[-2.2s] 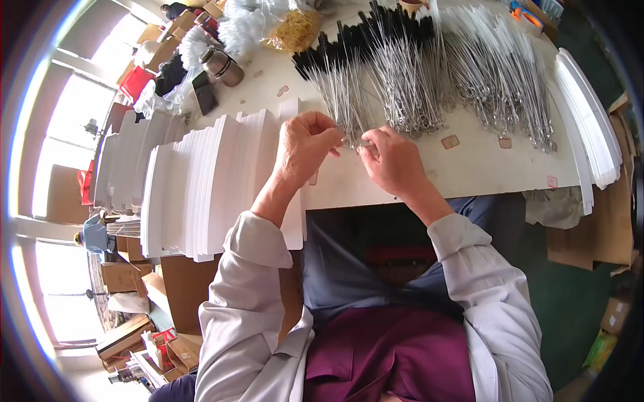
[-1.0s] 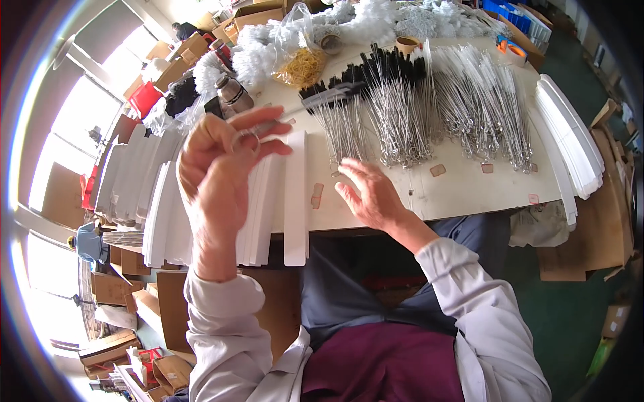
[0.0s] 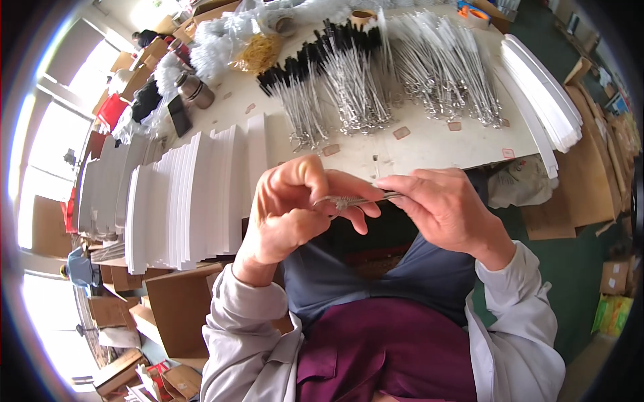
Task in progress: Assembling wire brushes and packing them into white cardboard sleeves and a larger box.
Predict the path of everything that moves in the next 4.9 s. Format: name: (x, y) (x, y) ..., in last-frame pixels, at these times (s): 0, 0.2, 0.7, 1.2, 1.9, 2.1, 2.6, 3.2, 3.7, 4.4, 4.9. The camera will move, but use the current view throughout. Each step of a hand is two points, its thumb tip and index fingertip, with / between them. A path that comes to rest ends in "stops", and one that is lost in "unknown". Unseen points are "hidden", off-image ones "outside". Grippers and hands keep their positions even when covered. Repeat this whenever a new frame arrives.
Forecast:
bunch of black-bristled wire brushes: (401, 195) (402, 191) (424, 190) (427, 209) (443, 208) (447, 201) (468, 167) (521, 134) (513, 113) (512, 113) (485, 91)
bunch of white-bristled wire brushes: hidden hidden hidden hidden hidden hidden hidden hidden (485, 84) (478, 55) (468, 25)
left hand: (322, 206)/(314, 202) (324, 193)/(313, 193) (331, 207)/(336, 205) (362, 230)/(360, 230) (393, 193)/(397, 194) (402, 188)/(405, 187) (421, 190)/(411, 202) (471, 182)/(453, 198) (483, 111)/(477, 105) (474, 89)/(470, 86) (446, 17)/(446, 21)
right hand: (395, 201)/(385, 182) (405, 198)/(398, 185) (400, 202)/(405, 201) (395, 223)/(403, 224) (438, 212)/(437, 211) (446, 207)/(444, 206) (464, 187)/(471, 182) (517, 134)/(503, 138) (510, 115)/(496, 121) (508, 114)/(496, 123) (481, 87)/(473, 96)

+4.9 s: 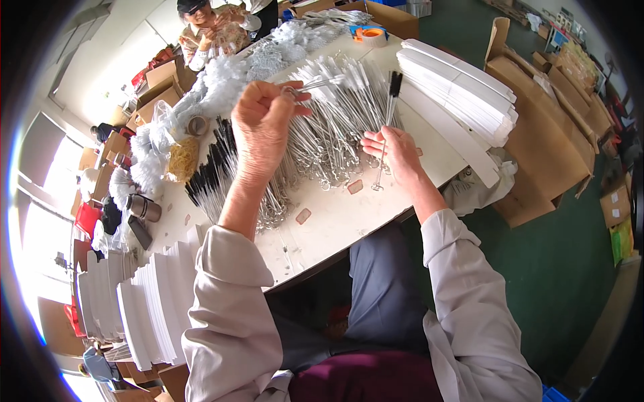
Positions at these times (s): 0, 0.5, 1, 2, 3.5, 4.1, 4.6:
bunch of black-bristled wire brushes: (387, 127) (370, 124) (254, 259) (261, 282) (241, 224) (250, 221) (235, 248)
bunch of white-bristled wire brushes: (314, 84) (231, 194) (264, 294) (264, 297) (264, 236) (271, 231) (248, 255)
long white cardboard sleeve: (195, 251) (195, 251) (195, 251) (195, 251) (197, 292) (202, 291) (200, 317)
left hand: (286, 92)/(288, 96) (135, 172)/(145, 179) (200, 249)/(207, 255) (206, 272)/(205, 277) (248, 303)/(234, 305) (245, 298)/(236, 296) (229, 318)/(244, 310)
right hand: (383, 124)/(376, 138) (367, 132)/(362, 150) (270, 278)/(275, 292) (281, 297)/(282, 302) (262, 234)/(259, 238) (264, 230)/(262, 235) (250, 259)/(253, 265)

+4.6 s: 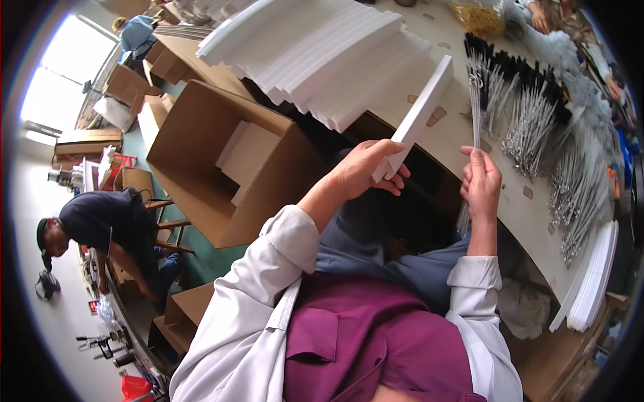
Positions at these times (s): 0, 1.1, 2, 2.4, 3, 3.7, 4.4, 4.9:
bunch of black-bristled wire brushes: (477, 126) (469, 133) (455, 237) (451, 236) (445, 225) (463, 220) hidden hidden
bunch of white-bristled wire brushes: (476, 144) (468, 148) (454, 258) (449, 256) (446, 248) (467, 237) (462, 239) (459, 241)
long white cardboard sleeve: (416, 118) (433, 129) (436, 110) (418, 98) (422, 99) (434, 125) (449, 164) (387, 227)
left hand: (400, 145)/(405, 155) (428, 149)/(438, 170) (450, 137)/(458, 149) (445, 130)/(452, 135) (446, 136)/(454, 144) (454, 153)/(462, 162) (465, 260)/(462, 250) (415, 249)/(435, 226)
right hand: (477, 148)/(462, 149) (471, 151)/(456, 157) (461, 271)/(446, 276) (451, 266)/(440, 272) (451, 260)/(434, 268) (470, 249)/(463, 242) (495, 237)/(483, 237) (461, 238)/(455, 235)

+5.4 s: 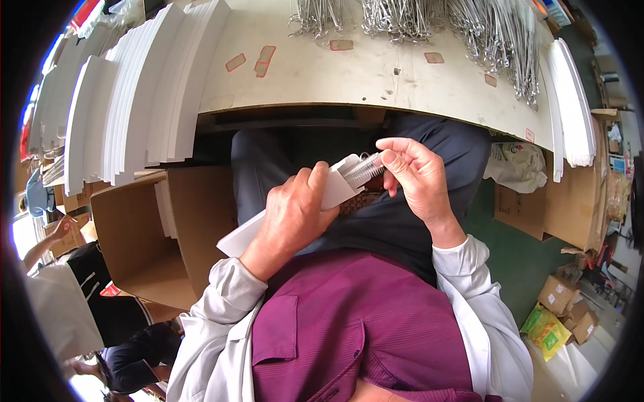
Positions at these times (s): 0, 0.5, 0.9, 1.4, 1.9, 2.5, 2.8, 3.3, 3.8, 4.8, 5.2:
bunch of white-bristled wire brushes: (364, 170) (363, 177) (362, 187) (370, 189) (367, 191) (352, 178) hidden hidden hidden hidden hidden
long white cardboard sleeve: (292, 209) (287, 210) (289, 217) (291, 219) (293, 222) (296, 218) stops
left hand: (330, 203)/(324, 171) (331, 207)/(329, 168) (330, 214)/(330, 174) (332, 215)/(332, 175) (335, 216)/(334, 180) (344, 209)/(335, 169) (346, 207)/(335, 166) (348, 207)/(338, 169) (346, 204)/(329, 171) (343, 201)/(326, 174) (342, 200)/(324, 172)
right hand: (387, 152)/(377, 155) (370, 163)/(372, 165) (369, 178)/(372, 174) (383, 172)/(381, 165) (370, 176)/(369, 170) (350, 199)/(357, 159) (351, 200)/(348, 176) (354, 185)/(350, 175) (345, 185)/(341, 178) (343, 177)/(347, 186) (334, 191)/(334, 168)

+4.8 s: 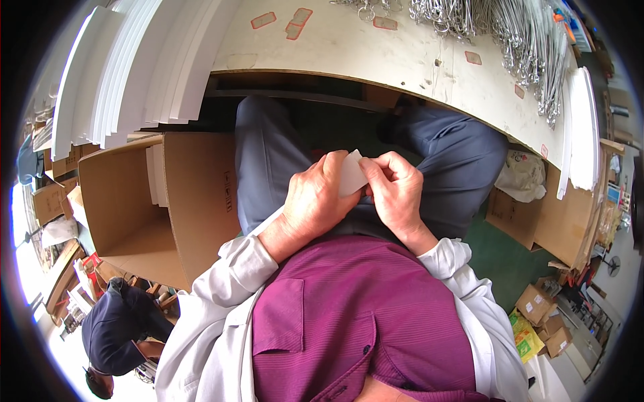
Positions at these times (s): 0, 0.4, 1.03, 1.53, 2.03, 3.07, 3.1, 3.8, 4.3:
long white cardboard sleeve: (307, 198) (311, 197) (313, 196) (223, 126) (73, 79) (74, 75) stops
left hand: (357, 186)/(344, 155) (357, 184)/(342, 153) (358, 179)/(347, 152) (217, 153)/(205, 131) (83, 86)/(79, 81) (83, 76)/(85, 69) (84, 74)/(86, 66) (39, 143)/(39, 159) (63, 110)/(61, 129)
right hand: (363, 161)/(365, 170) (353, 174)/(355, 150) (356, 170)/(355, 146) (405, 79)/(404, 70) (397, 70)/(396, 67) (404, 66)/(403, 65) stops

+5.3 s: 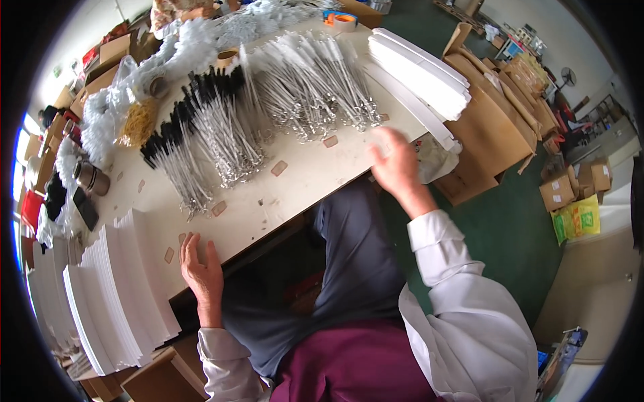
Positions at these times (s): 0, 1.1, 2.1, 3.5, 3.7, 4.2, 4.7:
flat white cardboard sleeve: (413, 103) (316, 125) (235, 291) (236, 295) (241, 293) (248, 279) (250, 261)
left hand: (207, 246)/(195, 236) (235, 252)/(220, 236) (266, 280)/(248, 250) (273, 283)/(262, 254) (287, 274)/(277, 249) (275, 278)/(260, 252) (261, 274)/(239, 244)
right hand: (373, 147)/(378, 132) (401, 153)/(398, 155) (292, 255)/(289, 232) (300, 259)/(290, 235) (304, 270)/(279, 240) (311, 258)/(286, 228) (300, 247)/(274, 222)

